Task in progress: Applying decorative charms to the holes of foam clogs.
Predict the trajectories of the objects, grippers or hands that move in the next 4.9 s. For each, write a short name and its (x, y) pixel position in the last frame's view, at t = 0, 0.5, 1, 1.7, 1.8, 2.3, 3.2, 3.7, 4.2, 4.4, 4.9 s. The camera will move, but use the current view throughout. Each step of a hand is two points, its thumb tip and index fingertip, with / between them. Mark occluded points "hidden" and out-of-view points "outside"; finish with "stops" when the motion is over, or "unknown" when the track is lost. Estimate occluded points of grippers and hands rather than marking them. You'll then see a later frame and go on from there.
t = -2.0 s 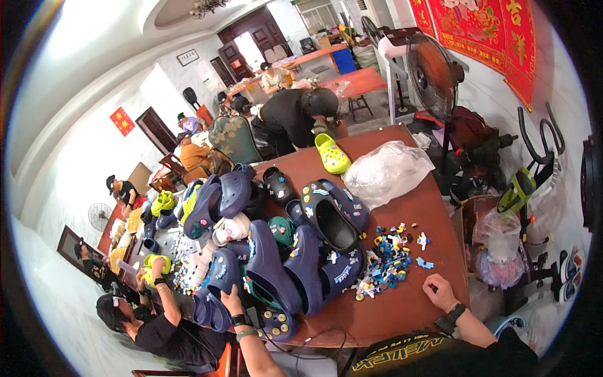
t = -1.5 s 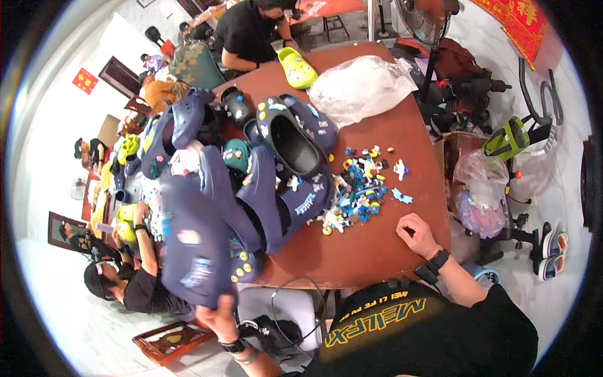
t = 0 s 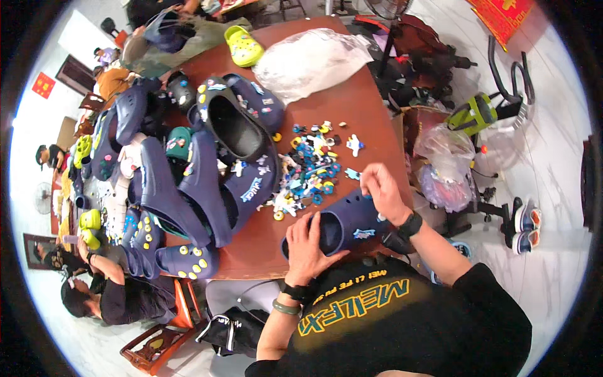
small blue charm: hidden hidden (371, 189) (368, 186) (367, 187) (371, 190) (387, 185) (338, 166) hidden hidden hidden
right hand: (363, 178)/(363, 176) (352, 201)/(349, 189) (372, 154)/(366, 167) (364, 191)/(364, 181) (363, 191)/(367, 184) (368, 192)/(370, 183) (390, 178)/(386, 184) (346, 164)/(339, 165) (372, 225)/(358, 191) (367, 223)/(356, 195) (367, 211)/(361, 194)

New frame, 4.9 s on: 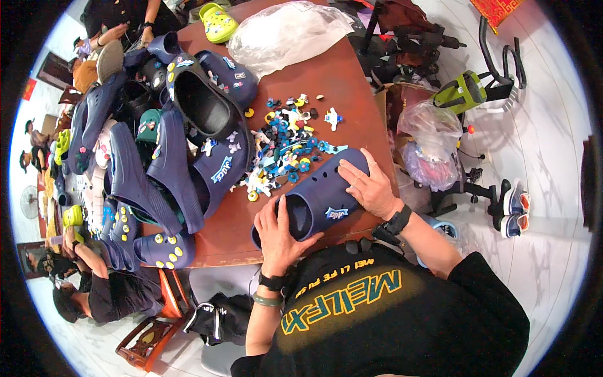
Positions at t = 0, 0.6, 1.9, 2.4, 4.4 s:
blue Alice lettering charm: (336, 212) (336, 212) (334, 210) (342, 136) (321, 153)
white and blue figure charm: (333, 118) (333, 118) (333, 118) (333, 118) (322, 176)
right hand: (347, 189)/(340, 171) (355, 179)/(349, 165) (339, 214)/(346, 214) (342, 146)/(348, 149) (340, 189)/(331, 169)

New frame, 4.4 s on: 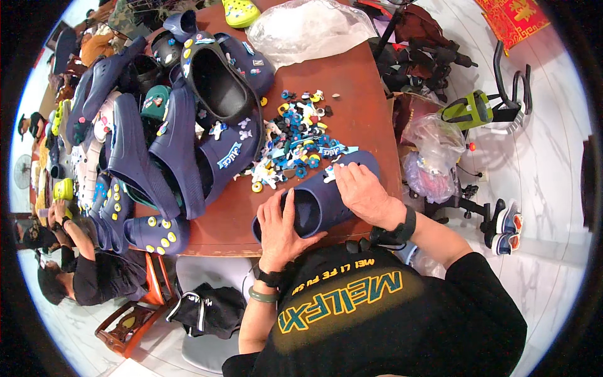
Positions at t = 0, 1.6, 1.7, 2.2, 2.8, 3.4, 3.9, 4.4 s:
right hand: (346, 189)/(340, 168) (356, 209)/(354, 204) (349, 215)/(347, 209) (343, 210)/(348, 205) (342, 212)/(352, 214) (348, 209)/(351, 205) (330, 145)/(335, 139) (355, 148)/(356, 142)

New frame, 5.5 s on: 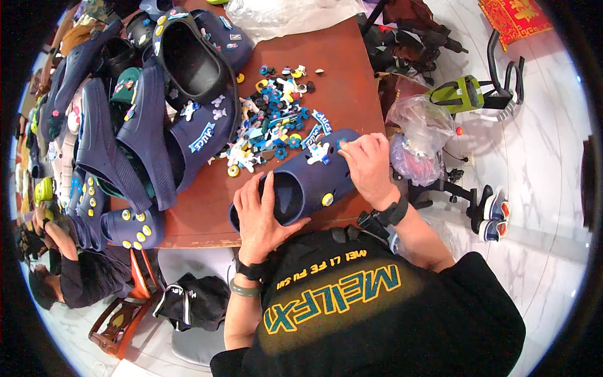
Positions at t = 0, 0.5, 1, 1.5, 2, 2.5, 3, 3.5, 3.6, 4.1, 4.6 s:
blue Alice lettering charm: (321, 122) (321, 122) (321, 122) (321, 118) (361, 177) (347, 176) stops
right hand: (343, 153)/(343, 147) (342, 151)/(347, 149) (343, 126)/(345, 128) (325, 123)/(326, 112) (358, 180)/(357, 174) (350, 178)/(358, 160) (346, 179)/(359, 148) (344, 175)/(355, 144) (346, 176)/(357, 145) (352, 172)/(364, 145) (362, 162)/(370, 135)

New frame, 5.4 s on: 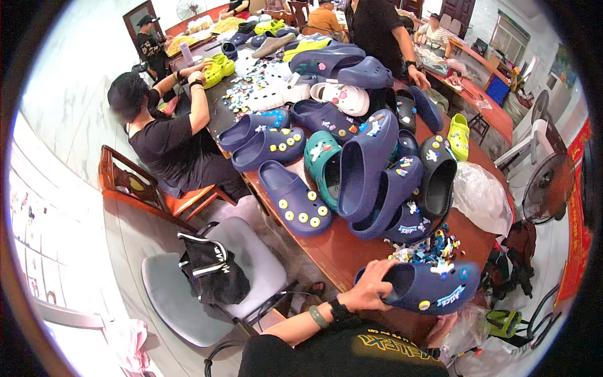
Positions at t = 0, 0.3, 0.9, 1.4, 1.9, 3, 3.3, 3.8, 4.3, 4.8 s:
navy foam clog: (421, 286) (339, 157) (286, 128) stops
teal clog with white, red and yellow charms: (324, 165) (324, 164) (323, 161) (340, 123) (322, 56) (438, 278) (451, 284) (418, 310) (429, 296) (429, 296)
teal clog with pink and white charms: hidden hidden hidden hidden (366, 89) (399, 339) (410, 329) (427, 315) (429, 318) (428, 326)
navy clog with Alice and figure charms: (407, 226) (407, 226) (407, 226) (407, 226) (407, 226) (407, 226) (407, 226) (407, 226) (407, 226) (396, 193)
blue Alice lettering charm: (450, 296) (348, 145) hidden hidden hidden hidden hidden hidden hidden hidden
white and blue figure charm: (443, 270) (305, 142) hidden hidden hidden hidden hidden hidden hidden hidden
round yellow charm: (424, 304) (339, 189) hidden hidden hidden hidden hidden hidden hidden hidden
blue flower charm: (463, 273) (324, 111) hidden hidden hidden hidden hidden hidden hidden hidden
left hand: (388, 306)/(380, 295) (345, 230)/(327, 203) (321, 166)/(314, 150) (325, 110)/(334, 101) (285, 49)/(301, 22) (376, 268)/(385, 248) (386, 275)/(399, 258) (369, 308)/(398, 299) (383, 246)/(394, 203) (393, 205)/(399, 183)
right hand: (453, 314)/(452, 305) (445, 312)/(447, 307) (436, 312)/(440, 309) (432, 312)/(433, 311) (430, 313)/(430, 313) (413, 314)/(396, 299) (420, 304)/(404, 294) (441, 323)/(453, 305) (442, 328)/(448, 315) (440, 339)/(448, 327)

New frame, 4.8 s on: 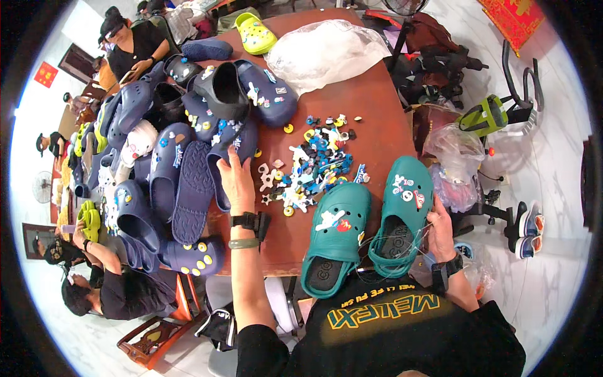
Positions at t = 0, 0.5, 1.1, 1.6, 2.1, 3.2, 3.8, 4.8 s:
teal clog with white, red and yellow charms: (337, 238) (337, 238) (337, 238) (337, 238) (337, 238) (316, 239) stops
teal clog with pink and white charms: (403, 215) (394, 214) (403, 221) (398, 220) (367, 205) (374, 201) stops
pile of colorful charms: (314, 167) (314, 163) (317, 160) (325, 155) (323, 139) stops
left hand: (250, 162)/(230, 146) (302, 198)/(260, 173) (273, 156)/(259, 146) (313, 202)/(299, 159) (312, 172)/(291, 136) (301, 252)/(292, 224) (303, 250)/(296, 220) (311, 244)/(301, 217)
right hand: (429, 214)/(428, 190) (417, 209)/(414, 189) (426, 226)/(428, 201) (422, 219)/(423, 198) (390, 196)/(388, 175) (303, 232)/(299, 223) (296, 189)/(306, 187) (307, 220)/(322, 215)

